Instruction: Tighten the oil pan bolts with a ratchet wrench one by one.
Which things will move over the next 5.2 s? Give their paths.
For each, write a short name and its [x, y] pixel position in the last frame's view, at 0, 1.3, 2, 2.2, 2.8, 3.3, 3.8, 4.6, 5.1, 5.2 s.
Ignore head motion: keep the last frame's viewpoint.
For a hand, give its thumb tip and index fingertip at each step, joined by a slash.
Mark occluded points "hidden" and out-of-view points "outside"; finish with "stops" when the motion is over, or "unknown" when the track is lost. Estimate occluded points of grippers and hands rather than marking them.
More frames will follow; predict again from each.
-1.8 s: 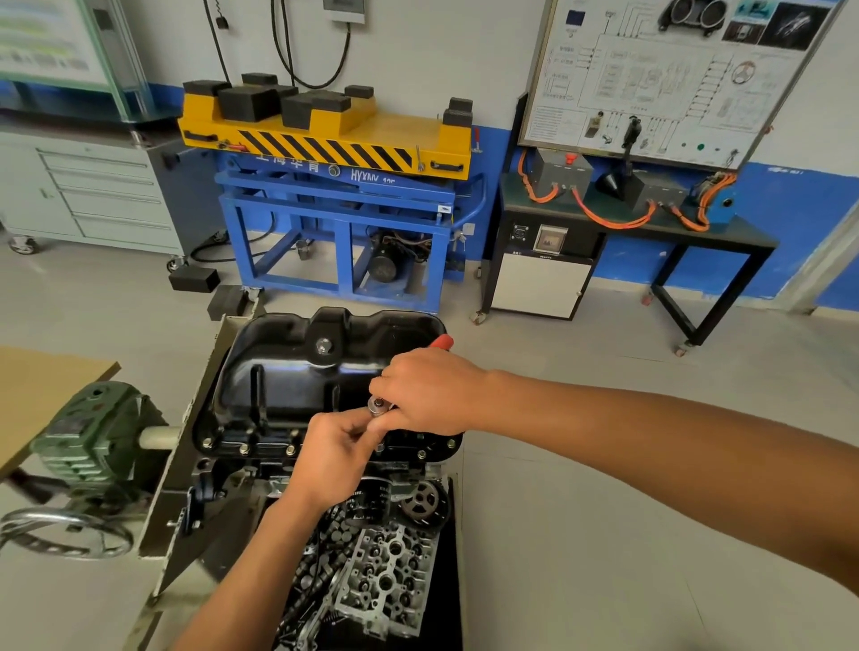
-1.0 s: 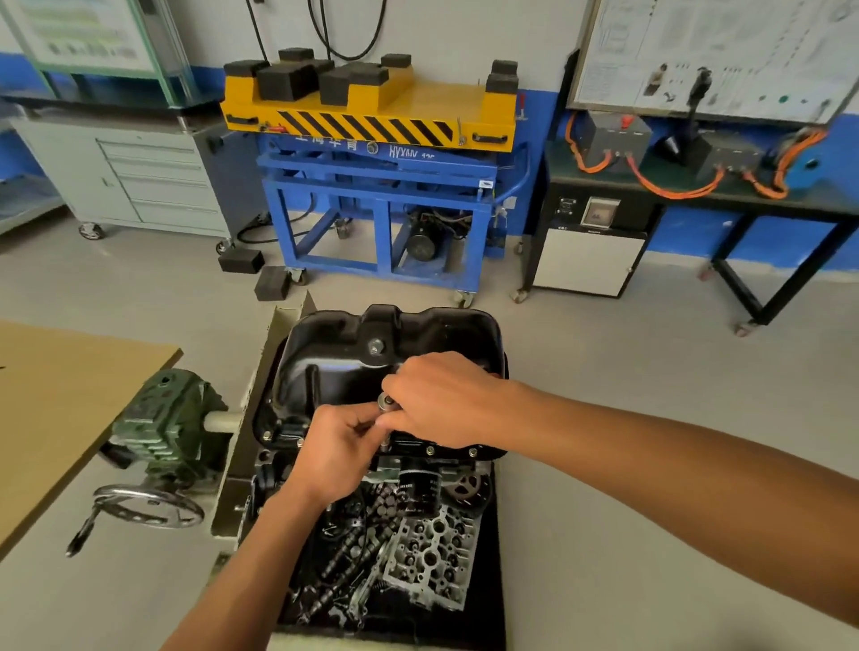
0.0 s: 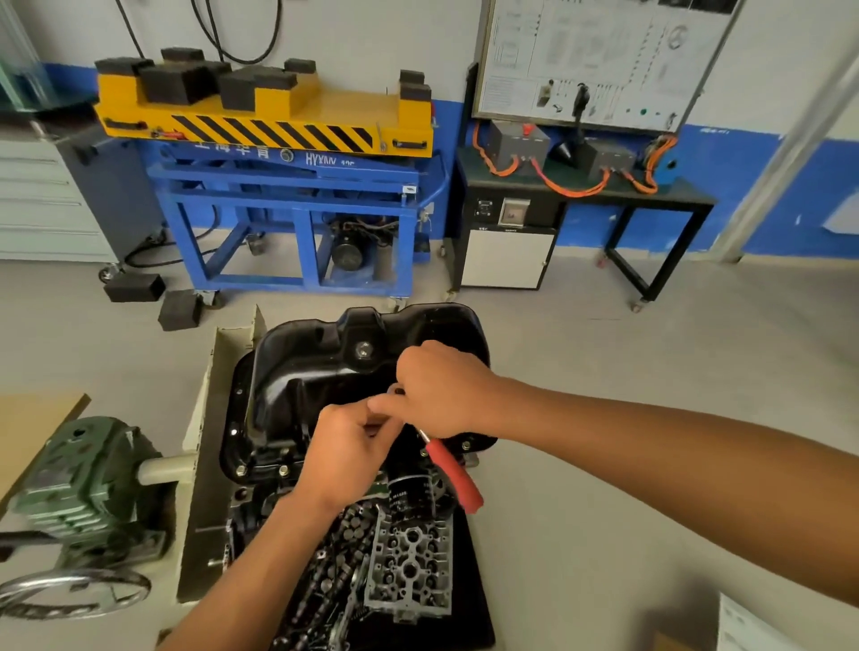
red-handled ratchet wrench: [435, 450] [413, 381] [444, 440] [464, 420] [371, 370] [447, 466] [460, 447] [391, 367] [441, 459] [433, 462]
left hand: [401, 414]/[410, 416] [403, 422]/[420, 419] [406, 409]/[413, 422] [408, 413]/[404, 436] [396, 428]/[395, 445] [400, 422]/[386, 458] [404, 419]/[403, 452] [394, 428]/[407, 430] stops
right hand: [367, 399]/[422, 404] [399, 404]/[406, 401] [388, 399]/[416, 418] [407, 417]/[420, 406] [383, 418]/[373, 415] [378, 428]/[412, 441] [391, 432]/[423, 441] [395, 411]/[381, 408] [379, 411]/[410, 433] [377, 409]/[403, 428]

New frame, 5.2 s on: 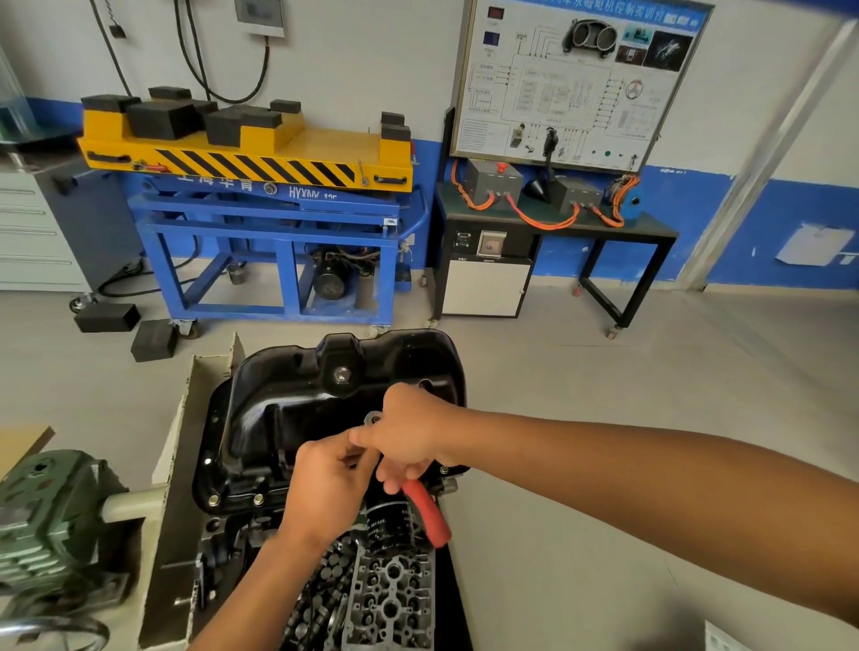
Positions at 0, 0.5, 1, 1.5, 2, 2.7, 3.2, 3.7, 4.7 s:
red-handled ratchet wrench: [409, 485] [382, 430] [363, 387] [393, 407] [380, 485] [398, 408] [384, 389] [364, 489] [359, 396]
left hand: [374, 444]/[387, 450] [386, 444]/[382, 469] [378, 451]/[371, 466] [378, 445]/[376, 461] [367, 446]/[377, 469] [381, 448]/[366, 468] [377, 448]/[376, 461] [362, 455]/[370, 474] [372, 458]/[371, 482]
right hand: [353, 432]/[379, 451] [386, 441]/[403, 439] [373, 432]/[368, 435] [391, 421]/[387, 428] [346, 432]/[357, 450] [385, 419]/[387, 428] [375, 421]/[377, 427] [338, 432]/[351, 454] [365, 439]/[359, 445]

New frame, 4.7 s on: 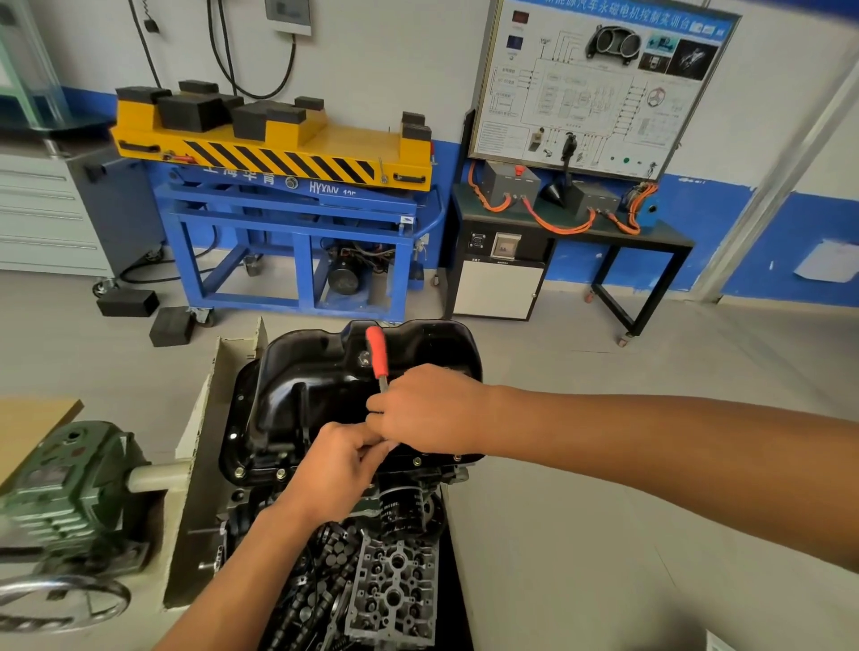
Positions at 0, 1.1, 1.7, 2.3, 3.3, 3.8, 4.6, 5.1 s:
red-handled ratchet wrench: [383, 378] [391, 462] [398, 365] [417, 456] [414, 371] [388, 410] [390, 415] [379, 372]
left hand: [392, 439]/[390, 461] [386, 426]/[392, 442] [397, 425]/[388, 444] [392, 419]/[388, 446] [399, 427]/[400, 430] [403, 420]/[398, 427] [393, 422]/[381, 445] [396, 423]/[405, 431]
right hand: [388, 419]/[381, 424] [364, 413]/[386, 439] [399, 398]/[397, 405] [372, 418]/[401, 435] [411, 404]/[407, 414] [397, 414]/[412, 413] [407, 407]/[399, 416] [393, 417]/[380, 414]

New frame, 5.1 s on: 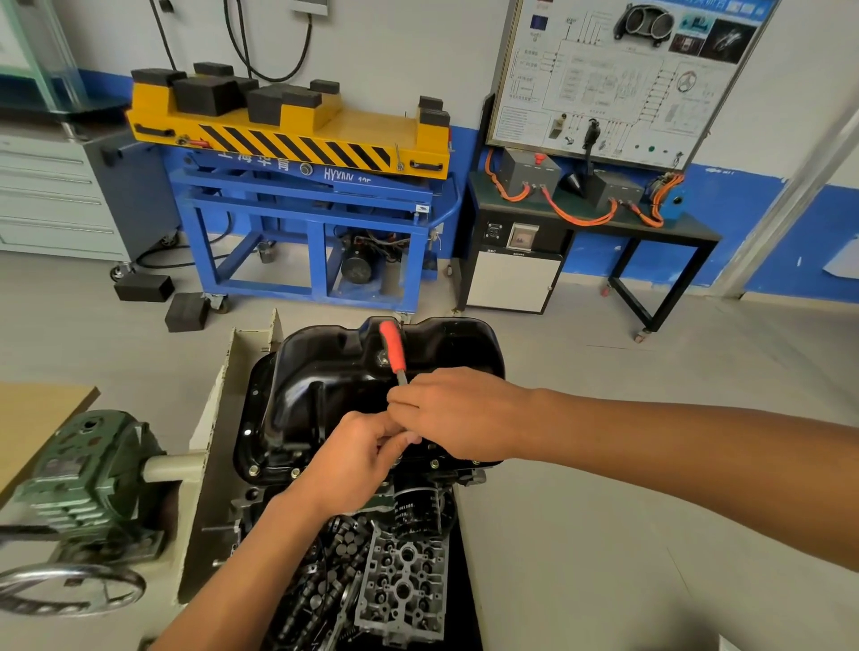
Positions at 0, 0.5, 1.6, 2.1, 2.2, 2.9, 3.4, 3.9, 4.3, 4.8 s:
red-handled ratchet wrench: [400, 373] [408, 418] [434, 372] [405, 374] [417, 378] [391, 460] [470, 447] [425, 437] [381, 481] [374, 471]
left hand: [417, 428]/[426, 435] [419, 428]/[425, 434] [409, 425]/[404, 439] [417, 432]/[421, 435] [419, 433]/[425, 436] [405, 433]/[421, 432] [419, 441]/[427, 442] [421, 443]/[435, 436] [400, 444]/[416, 461] [414, 435]/[409, 466]
right hand: [414, 421]/[400, 417] [398, 422]/[428, 419] [416, 415]/[409, 418] [417, 423]/[393, 420] [422, 421]/[402, 421] [392, 406]/[407, 436] [416, 440]/[434, 435] [435, 427]/[442, 435] [386, 424]/[393, 455] [389, 445]/[406, 425]

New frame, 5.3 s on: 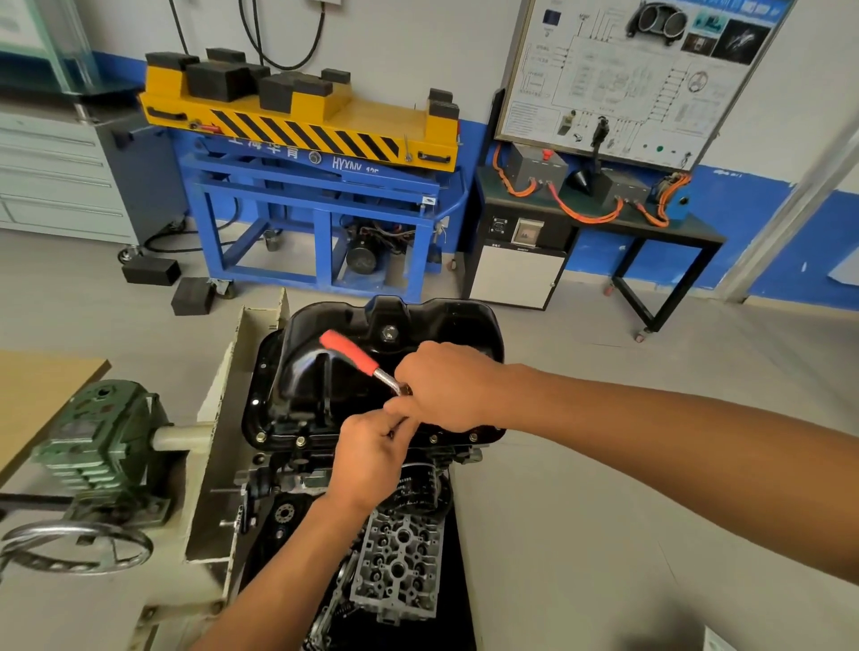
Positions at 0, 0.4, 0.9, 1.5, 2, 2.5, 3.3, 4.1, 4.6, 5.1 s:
red-handled ratchet wrench: [374, 370] [426, 456] [435, 438] [405, 439] [389, 424] [380, 447] [305, 410] [310, 418] [346, 354] [390, 433]
left hand: [417, 410]/[411, 439] [412, 400]/[400, 439] [407, 404]/[423, 397] [410, 398]/[421, 415] [368, 385]/[379, 390] [364, 402]/[379, 393] [365, 402]/[348, 437] [372, 401]/[362, 431] [374, 407]/[381, 429] [363, 401]/[369, 419]
right hand: [385, 400]/[422, 401] [426, 395]/[399, 416] [423, 395]/[381, 404] [394, 400]/[401, 396] [361, 380]/[346, 384] [358, 403]/[344, 403] [345, 400]/[366, 403] [336, 410]/[365, 403] [347, 382]/[386, 387] [384, 388]/[380, 404]

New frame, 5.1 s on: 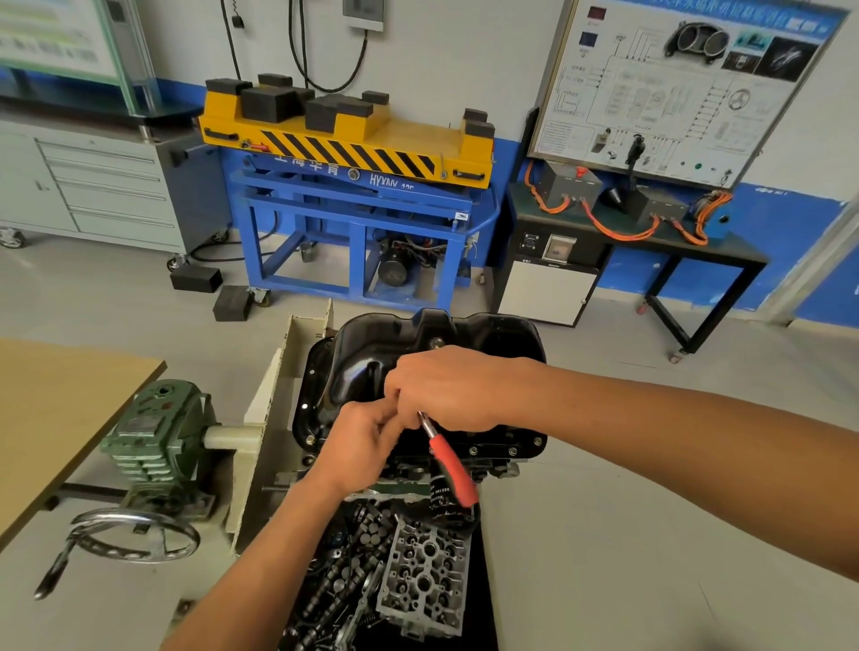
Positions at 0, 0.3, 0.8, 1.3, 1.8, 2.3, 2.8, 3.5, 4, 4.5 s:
red-handled ratchet wrench: [438, 442] [429, 444] [402, 354] [404, 447] [411, 450] [414, 356] [428, 451] [377, 444] [371, 361] [382, 445]
left hand: [411, 409]/[418, 427] [408, 411]/[413, 428] [410, 411]/[420, 419] [414, 412]/[415, 433] [410, 414]/[423, 427] [416, 415]/[422, 410] [410, 407]/[413, 432] [410, 407]/[400, 435] [408, 412]/[412, 426] [415, 410]/[404, 434]
right hand: [434, 398]/[429, 413] [419, 416]/[407, 429] [389, 363]/[417, 387] [431, 400]/[430, 418] [415, 417]/[406, 420] [405, 369]/[425, 398] [424, 403]/[413, 418] [407, 408]/[407, 418] [374, 383]/[417, 402] [410, 408]/[406, 416]

